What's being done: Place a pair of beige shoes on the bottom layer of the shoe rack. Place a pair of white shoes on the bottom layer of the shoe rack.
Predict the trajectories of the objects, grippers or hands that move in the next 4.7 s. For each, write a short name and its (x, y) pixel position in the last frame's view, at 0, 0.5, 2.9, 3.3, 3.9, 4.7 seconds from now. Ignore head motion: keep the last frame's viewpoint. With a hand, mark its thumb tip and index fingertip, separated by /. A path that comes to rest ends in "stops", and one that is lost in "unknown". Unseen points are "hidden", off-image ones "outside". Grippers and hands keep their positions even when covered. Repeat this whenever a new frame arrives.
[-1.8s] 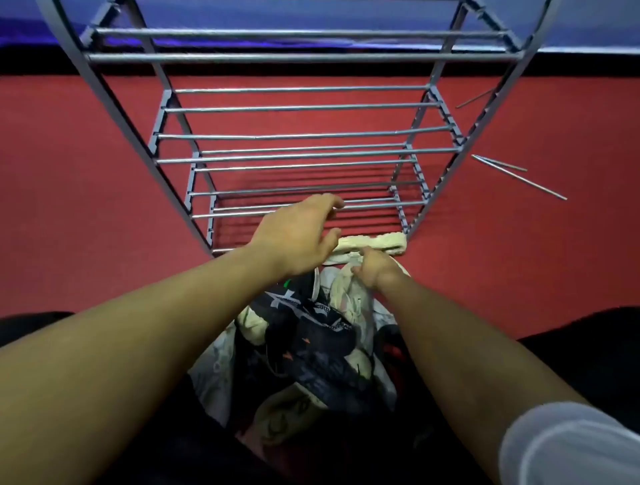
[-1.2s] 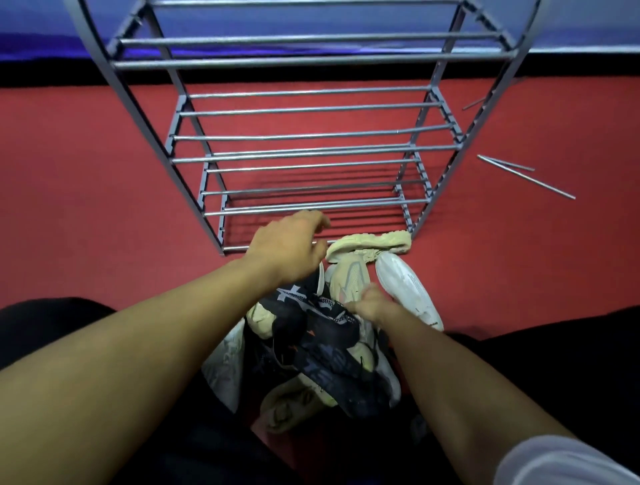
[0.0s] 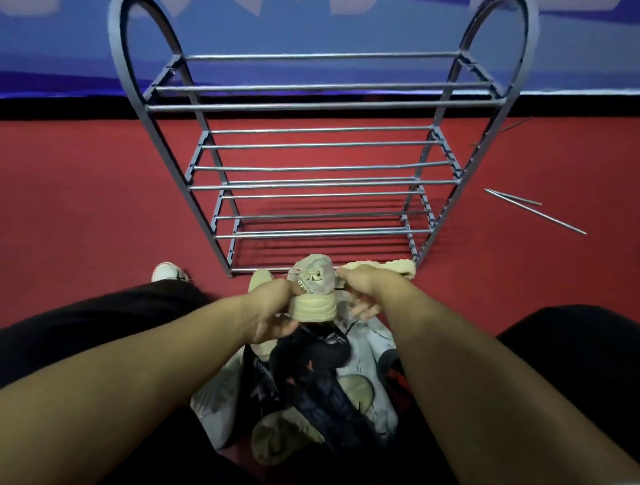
cream beige sneaker: (313, 285) (300, 281) hidden (359, 233) stops
cream beige sneaker: (385, 268) (369, 272) (388, 231) stops
black sneaker with white pattern: (315, 345) hidden hidden hidden (318, 312) (315, 298)
right hand: (336, 277)/(342, 292) (384, 279)/(378, 260) (405, 254)/(403, 259) (401, 250)/(402, 256) (322, 280)/(325, 288) (335, 300)/(340, 312)

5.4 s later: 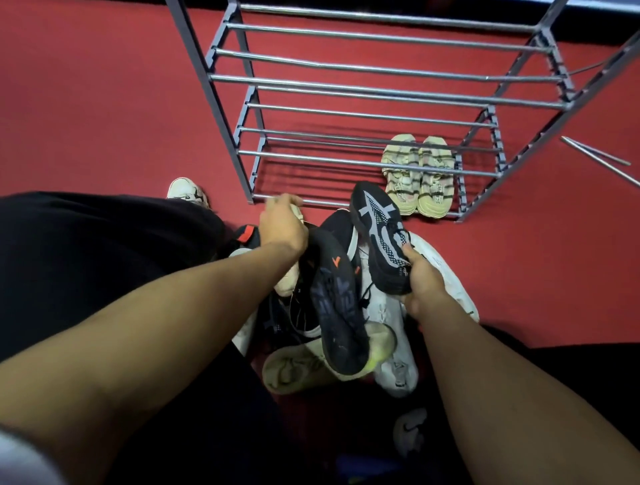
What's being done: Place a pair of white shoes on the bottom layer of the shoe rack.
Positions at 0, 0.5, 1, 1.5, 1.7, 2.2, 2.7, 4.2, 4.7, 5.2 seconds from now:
plain white sneaker: (445, 278) (445, 278) (445, 278) (445, 278) (445, 278) (445, 278) (445, 278) (387, 240) (383, 239) (395, 227)
plain white sneaker: (392, 345) (392, 345) (392, 345) (392, 345) (392, 345) (392, 345) (392, 345) (392, 345) (408, 354) (458, 256)
black sneaker with white pattern: (381, 237) (416, 235) (434, 236) (448, 216) (443, 211) (423, 224) (374, 297) stops
black sneaker with red tabs: hidden (448, 336) (469, 333) (365, 238) (346, 223) (328, 257) (326, 251) stops
left hand: (292, 220)/(302, 205) (397, 280)/(409, 280) (445, 309)/(428, 301) (346, 219)/(342, 233) (333, 216)/(330, 233) (361, 264)/(348, 265) (398, 244)/(402, 242) (392, 257)/(392, 268) (388, 256)/(393, 265) (390, 243)/(403, 260)
right hand: (396, 245)/(391, 252) (448, 233)/(443, 242) (472, 237)/(460, 247) (474, 203)/(466, 219) (470, 203)/(461, 221) (453, 228)/(443, 240) (391, 291)/(384, 295) (428, 323)/(427, 337) (400, 343)/(402, 347) (466, 278)/(463, 278)

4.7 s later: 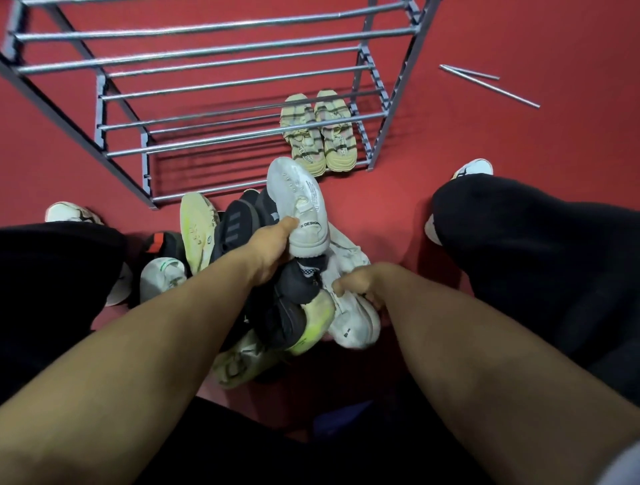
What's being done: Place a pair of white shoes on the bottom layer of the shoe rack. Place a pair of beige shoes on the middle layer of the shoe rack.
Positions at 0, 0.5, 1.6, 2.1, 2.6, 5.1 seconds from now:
plain white sneaker: (298, 206) (295, 192) (231, 205) (173, 191) (182, 137) (160, 147)
plain white sneaker: (350, 305) (360, 201) (312, 189) (258, 177) (248, 139) (208, 147)
black sneaker with red tabs: (236, 235) (236, 235) (236, 235) (236, 235) (236, 235) (256, 274)
left hand: (299, 220)/(308, 228) (290, 207)/(311, 220) (222, 212)/(227, 208) (181, 220)/(191, 211) (194, 190)/(191, 165) (208, 256)/(202, 257)
right hand: (336, 299)/(342, 301) (372, 219)/(370, 220) (334, 193)/(323, 197) (285, 184)/(275, 190) (273, 148)/(268, 151) (283, 221)/(272, 208)

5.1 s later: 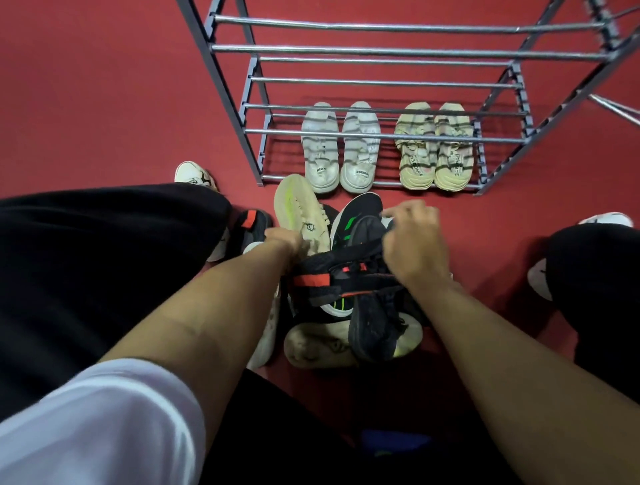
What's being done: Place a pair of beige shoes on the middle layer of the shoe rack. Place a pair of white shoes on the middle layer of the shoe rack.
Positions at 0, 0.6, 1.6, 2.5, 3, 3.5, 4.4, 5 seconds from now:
beige knit sneaker with lime stripe: (302, 215) (278, 219) (272, 178) (305, 182) (301, 104) (301, 90) stops
beige knit sneaker with lime stripe: (345, 342) (351, 340) (363, 250) (376, 169) (358, 99) (345, 90) stops
white sneaker with green marks: (264, 320) (264, 320) (264, 320) (264, 320) (264, 320) (264, 320) (265, 301) (274, 281)
black sneaker with red tabs: (345, 272) (343, 276) (343, 276) (343, 276) (343, 276) (343, 276) (336, 268) (356, 281)
left hand: (305, 242)/(297, 241) (260, 236)/(278, 235) (263, 200)/(270, 193) (288, 208)/(292, 210) (277, 127)/(286, 128) (281, 101)/(282, 106) (261, 273)/(248, 254) (270, 256)/(248, 252)
right hand: (395, 230)/(385, 214) (293, 351)/(292, 343) (410, 220)/(415, 256) (384, 217)/(389, 201) (367, 126)/(375, 116) (354, 108)/(364, 112) (337, 287)/(343, 244) (355, 273)/(365, 270)

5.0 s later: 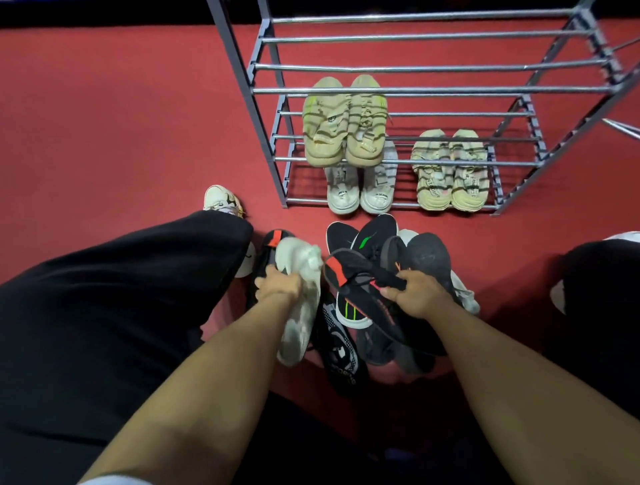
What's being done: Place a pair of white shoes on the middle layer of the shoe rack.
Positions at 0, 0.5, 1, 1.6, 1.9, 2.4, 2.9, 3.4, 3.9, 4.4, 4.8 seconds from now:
white sneaker with green marks: (298, 298) (300, 223) (371, 233) (478, 250) (549, 270) (536, 262) (530, 221) (443, 267) (438, 284) (453, 241) (494, 179)
white sneaker with green marks: (460, 290) (460, 290) (460, 290) (460, 290) (460, 290) (478, 300) (462, 212) (397, 277) (395, 274) (393, 222) (427, 176)
black sneaker with red tabs: (378, 298) (324, 281) stops
left hand: (297, 273)/(275, 269) (275, 231)/(284, 226) (309, 208)/(318, 225) (466, 268)/(439, 273) (469, 289)/(467, 284) (488, 297)/(481, 297) (452, 182)/(450, 193) (375, 324)/(387, 318) (387, 313)/(367, 299) (368, 260)/(374, 247) (403, 212)/(399, 203)
right hand: (378, 290)/(387, 287) (368, 227)/(353, 245) (413, 243)/(407, 235) (476, 271)/(474, 262) (554, 289)/(551, 280) (548, 283)/(541, 276) (545, 252)/(527, 245) (450, 290)/(440, 284) (441, 306)/(444, 294) (467, 259)/(461, 258) (505, 213)/(503, 198)

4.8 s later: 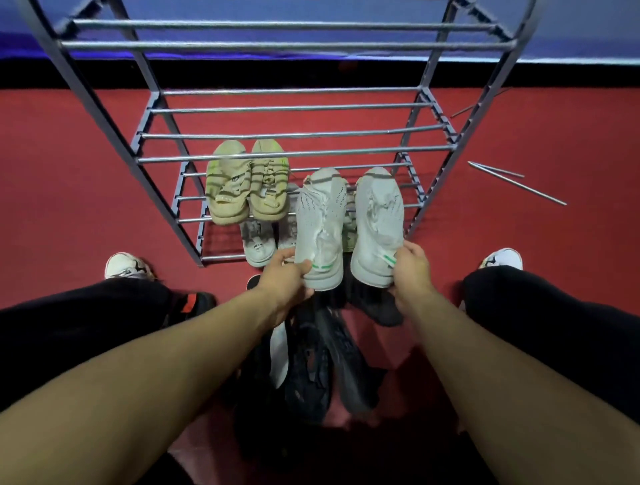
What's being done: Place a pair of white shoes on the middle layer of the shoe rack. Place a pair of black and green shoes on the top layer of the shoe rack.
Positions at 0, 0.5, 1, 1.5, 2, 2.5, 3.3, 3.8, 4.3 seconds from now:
white sneaker with green marks: (378, 226) (378, 171) (370, 170) stops
white sneaker with green marks: (321, 229) (329, 172) (334, 168) (330, 176) stops
black and green sneaker: (276, 350) (276, 350) (276, 350) (276, 350) (280, 318) (292, 328) (334, 313) (306, 324) (306, 323)
black and green sneaker: (259, 291) (259, 291) (259, 291) (259, 291) (259, 291) (266, 300) (278, 314) (263, 291) (253, 285)
left hand: (307, 264)/(303, 255) (321, 194)/(314, 195) (324, 190)/(317, 198) (277, 271)/(285, 276) (248, 318)/(256, 313) (227, 308)/(235, 303) (263, 298)/(262, 290) (273, 286)/(263, 304) (247, 277)/(239, 274)
right hand: (395, 254)/(391, 240) (400, 188)/(389, 183) (396, 178)/(397, 182) (330, 293)/(331, 304) (275, 357)/(293, 359) (326, 335)/(328, 341) (350, 347)/(348, 345) (334, 348)/(328, 350) (337, 358)/(337, 354)

